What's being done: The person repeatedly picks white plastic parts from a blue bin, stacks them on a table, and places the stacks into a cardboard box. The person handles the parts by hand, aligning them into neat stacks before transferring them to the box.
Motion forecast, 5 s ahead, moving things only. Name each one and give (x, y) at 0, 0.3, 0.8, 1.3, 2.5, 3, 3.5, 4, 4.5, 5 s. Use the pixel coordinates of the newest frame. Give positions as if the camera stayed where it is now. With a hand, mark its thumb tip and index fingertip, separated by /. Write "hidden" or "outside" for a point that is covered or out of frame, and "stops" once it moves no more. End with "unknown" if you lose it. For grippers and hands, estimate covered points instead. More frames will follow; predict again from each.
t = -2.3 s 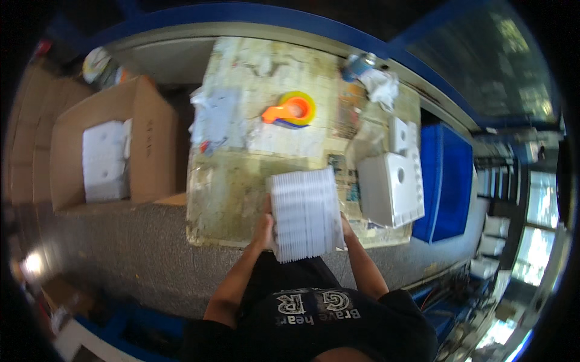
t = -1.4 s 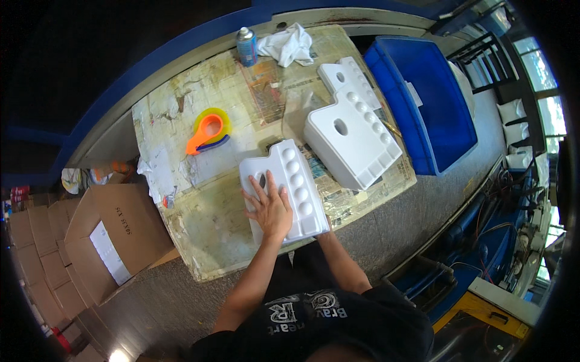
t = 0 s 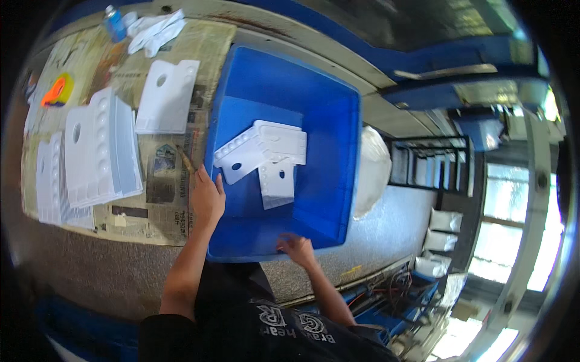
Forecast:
stack of white plastic palettes: (270, 156) (268, 159) (279, 147) (281, 147) (277, 144) (276, 143) (273, 152) (288, 155) (139, 249) (136, 243)
left hand: (221, 177)/(201, 165) (214, 183)/(192, 171) (212, 180)/(192, 169) (217, 180)/(193, 169) (221, 180)/(209, 166) (281, 160)/(276, 173) (275, 163)/(271, 169) (290, 167)/(267, 144) (137, 268)/(102, 241) (133, 242)/(108, 222)
right hand: (278, 241)/(280, 236) (280, 184)/(294, 177) (293, 144)/(294, 133) (292, 137)/(292, 124) (300, 139)/(295, 132) (283, 136)/(286, 118) (284, 155)/(278, 145) (301, 173)/(300, 157) (157, 239)/(149, 215) (160, 226)/(161, 207)

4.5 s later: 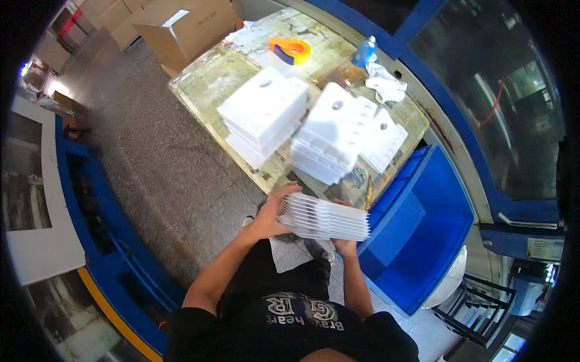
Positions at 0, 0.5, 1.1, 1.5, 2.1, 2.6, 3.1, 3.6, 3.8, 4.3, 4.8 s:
stack of white plastic palettes: (324, 217) (314, 215) (305, 211) (282, 91) (251, 4) outside outside outside outside outside outside
left hand: (300, 228)/(296, 185) (293, 209)/(293, 178) (279, 195)/(291, 171) (262, 90)/(264, 83) outside outside outside outside outside outside outside
right hand: (327, 223)/(339, 203) (322, 216)/(332, 205) (307, 215)/(319, 205) (287, 117)/(309, 118) (270, 40)/(260, 35) (241, 22)/(237, 17) outside outside outside outside outside

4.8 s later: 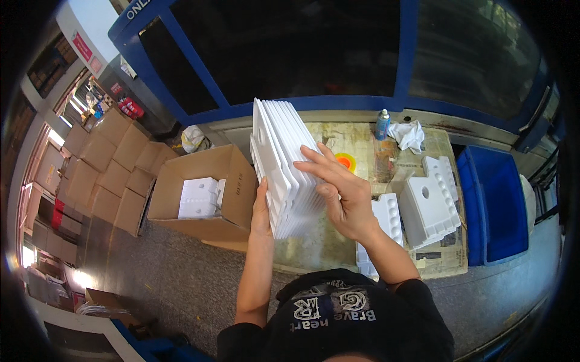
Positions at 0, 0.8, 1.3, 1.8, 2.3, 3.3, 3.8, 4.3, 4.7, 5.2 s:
stack of white plastic palettes: (285, 166) (310, 183) (303, 233) (312, 243) (336, 211) (328, 208) (299, 208) (311, 244) (318, 243) (319, 243)
left hand: (261, 180)/(283, 168) (260, 200)/(266, 172) (279, 214)/(303, 207) (301, 232)/(288, 226) (318, 196)/(315, 186) (299, 198)/(296, 191) (275, 217)/(289, 213) (286, 243)/(302, 237) (293, 248)/(301, 239) (293, 249)/(302, 237)
right hand: (316, 185)/(303, 162) (337, 197)/(331, 185) (318, 239)/(315, 241) (333, 244)/(331, 238) (366, 216)/(349, 215) (356, 212)/(345, 212) (318, 199)/(315, 187) (334, 254)/(330, 230) (338, 254)/(333, 237) (340, 265)/(337, 256)

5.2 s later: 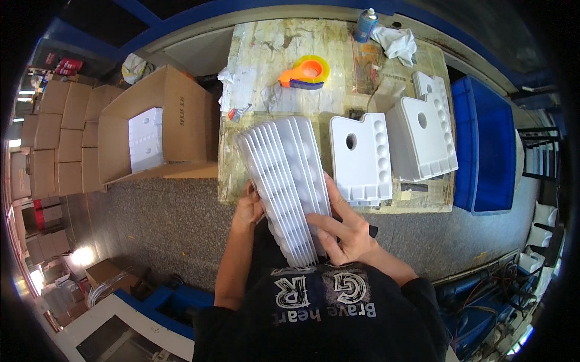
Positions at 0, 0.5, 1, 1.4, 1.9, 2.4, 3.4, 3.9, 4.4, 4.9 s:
stack of white plastic palettes: (286, 188) (287, 187) (287, 184) (287, 180) (284, 178) (384, 183) (443, 175) (303, 172) (265, 153) (136, 141)
left hand: (255, 193)/(266, 170) (257, 192)/(266, 170) (259, 189)/(267, 168) (262, 187)/(263, 170) (252, 190)/(253, 172) (220, 137)/(228, 133) (428, 196)/(432, 139) (273, 190)/(262, 173) (233, 199)/(218, 171) (114, 154)/(120, 142)
right hand: (317, 231)/(313, 218) (307, 229)/(305, 213) (311, 235)/(302, 223) (306, 232)/(312, 182) (304, 213)/(332, 168) (396, 214)/(413, 191) (443, 206)/(447, 185) (301, 186)/(307, 168) (267, 183)/(275, 154) (143, 150)/(159, 109)

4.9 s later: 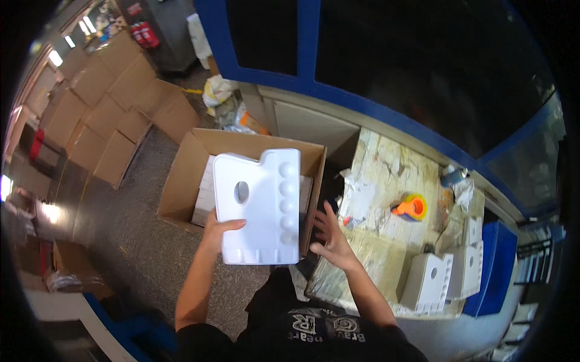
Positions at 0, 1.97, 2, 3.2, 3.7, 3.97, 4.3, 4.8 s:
stack of white plastic palettes: (429, 282) (429, 282) (429, 282) (429, 282) (429, 282) (422, 281) (408, 280) (392, 276)
stack of white plastic palettes: (258, 208) (282, 192) (282, 191) (281, 188) (295, 201) stops
left hand: (246, 221)/(242, 201) (182, 192)/(167, 182) (182, 192)/(167, 183) (178, 192)/(162, 176) (252, 228)/(256, 212) (405, 284)/(396, 279) (412, 276)/(403, 274) (375, 273)/(375, 269)
right hand: (304, 242)/(327, 202) (297, 196)/(289, 204) (298, 196)/(291, 204) (291, 194)/(287, 197) (398, 271)/(402, 266) (439, 288)/(440, 291) (435, 285)/(425, 283) (424, 311)/(438, 286)

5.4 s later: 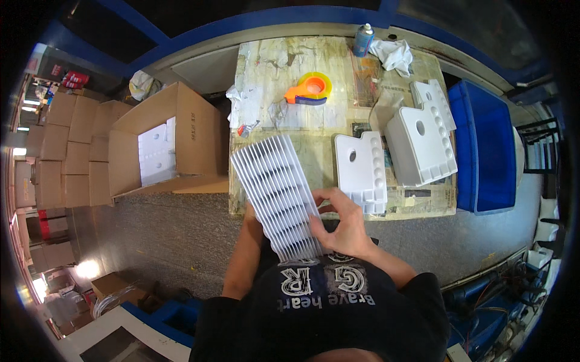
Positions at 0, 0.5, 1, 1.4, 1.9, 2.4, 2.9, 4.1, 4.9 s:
stack of white plastic palettes: (277, 197) (277, 194) (275, 194) (276, 194) (280, 194) (285, 194) (287, 192) (259, 215) (287, 181)
small stack of white plastic palettes: hidden hidden hidden hidden hidden hidden hidden (272, 147) (253, 117)
left hand: (260, 185)/(280, 177) (255, 185)/(275, 175) (251, 186)/(272, 174) (252, 188)/(273, 174) (254, 190)/(275, 174) (256, 192)/(277, 174) (257, 195)/(278, 174) (247, 228)/(248, 220) (276, 187)/(272, 178)
right hand: (314, 219)/(315, 193) (307, 222)/(291, 220) (298, 225)/(285, 217) (298, 220)/(291, 214) (303, 230)/(294, 224) (296, 230)/(299, 222) (298, 236)/(291, 227) (284, 160)/(303, 135) (340, 151)/(343, 144)

